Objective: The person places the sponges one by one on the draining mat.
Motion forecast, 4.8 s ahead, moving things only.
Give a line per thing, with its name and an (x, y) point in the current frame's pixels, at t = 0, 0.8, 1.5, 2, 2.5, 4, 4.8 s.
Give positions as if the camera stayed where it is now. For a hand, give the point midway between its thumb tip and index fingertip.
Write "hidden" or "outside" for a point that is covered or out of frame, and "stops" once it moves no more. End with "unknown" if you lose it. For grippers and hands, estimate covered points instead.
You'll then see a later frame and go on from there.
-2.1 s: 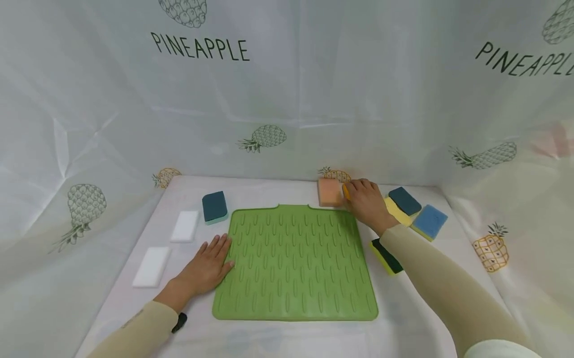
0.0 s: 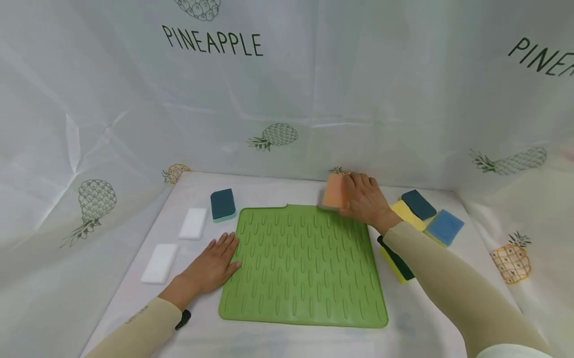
peach pink sponge: (335, 192) (302, 205) (262, 218) (254, 220) stops
right hand: (346, 194) (310, 208) (267, 221) (258, 221) (258, 221) (383, 201) (381, 201)

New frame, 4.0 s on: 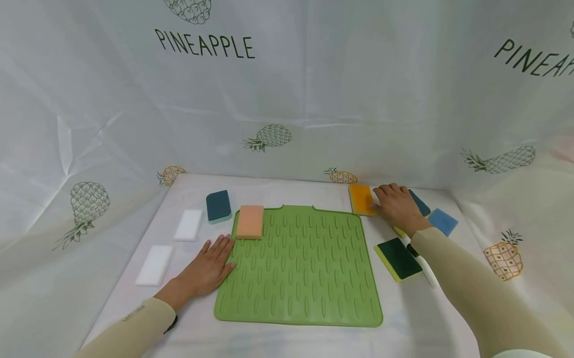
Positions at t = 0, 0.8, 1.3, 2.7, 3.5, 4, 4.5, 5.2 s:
orange sponge: (362, 200) (365, 198) (362, 199) (363, 197) (346, 202) (329, 207) (295, 215) (278, 223)
right hand: (377, 201) (375, 201) (375, 195) (371, 198) (353, 204) (334, 209) (299, 216) (280, 224)

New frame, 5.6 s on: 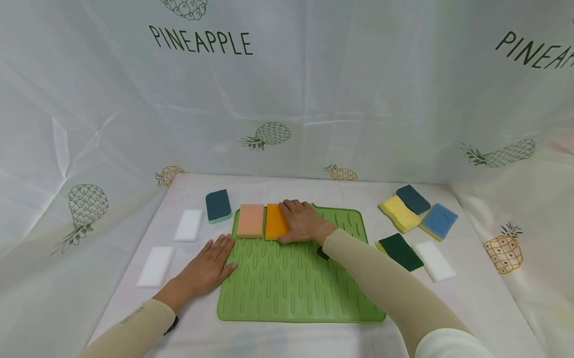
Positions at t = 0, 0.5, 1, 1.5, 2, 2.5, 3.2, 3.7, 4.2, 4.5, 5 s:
yellow wavy sponge: (399, 213) (399, 213) (399, 213) (399, 213) (399, 213) (399, 213) (406, 216) (410, 216) (412, 217) (415, 218) (404, 210)
right hand: (278, 222) (278, 222) (279, 222) (300, 216) (355, 209) (411, 209) (419, 215) (414, 212) (417, 215) (418, 217) (409, 211)

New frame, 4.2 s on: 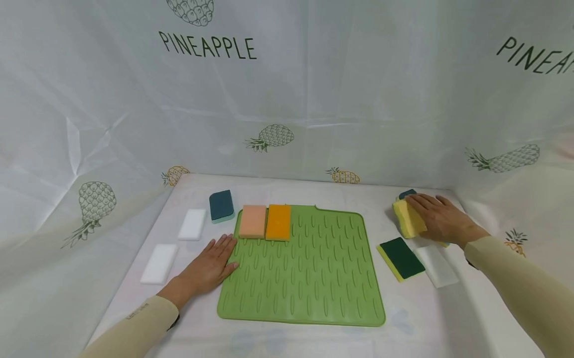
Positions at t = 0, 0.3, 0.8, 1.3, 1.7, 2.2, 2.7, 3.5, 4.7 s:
yellow wavy sponge: (409, 218) (410, 219) (399, 210) (391, 208) (380, 208) (370, 207) (352, 208) (315, 217) (304, 221)
right hand: (420, 219) (420, 221) (411, 214) (401, 212) (389, 210) (378, 209) (359, 211) (320, 218) (307, 222)

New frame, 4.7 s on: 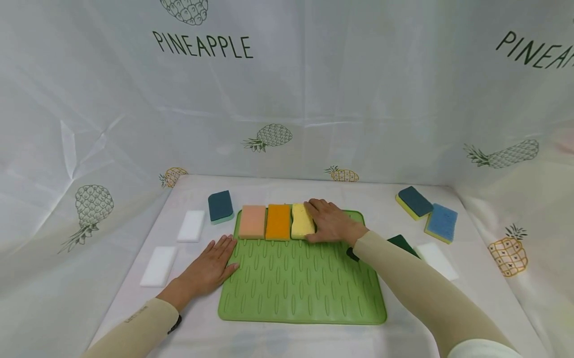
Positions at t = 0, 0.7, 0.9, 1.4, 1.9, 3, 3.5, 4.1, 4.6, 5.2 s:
right hand: (306, 221) (307, 222) (307, 222) (306, 221) (318, 209) (425, 205) (425, 205) (425, 206) (433, 200) (424, 204)

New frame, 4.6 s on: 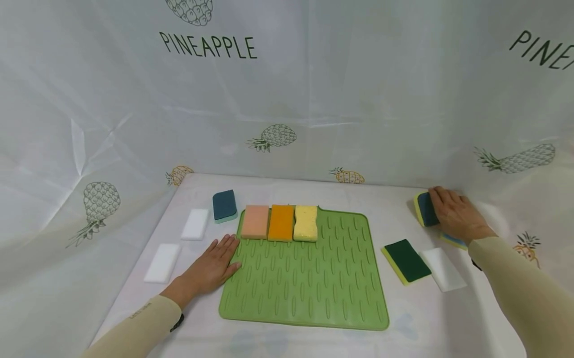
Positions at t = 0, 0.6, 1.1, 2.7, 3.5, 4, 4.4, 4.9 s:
dark teal and yellow sponge: (428, 209) (418, 206) (396, 202) (350, 216) (333, 223) stops
right hand: (441, 204) (431, 208) (409, 205) (356, 216) (339, 224) stops

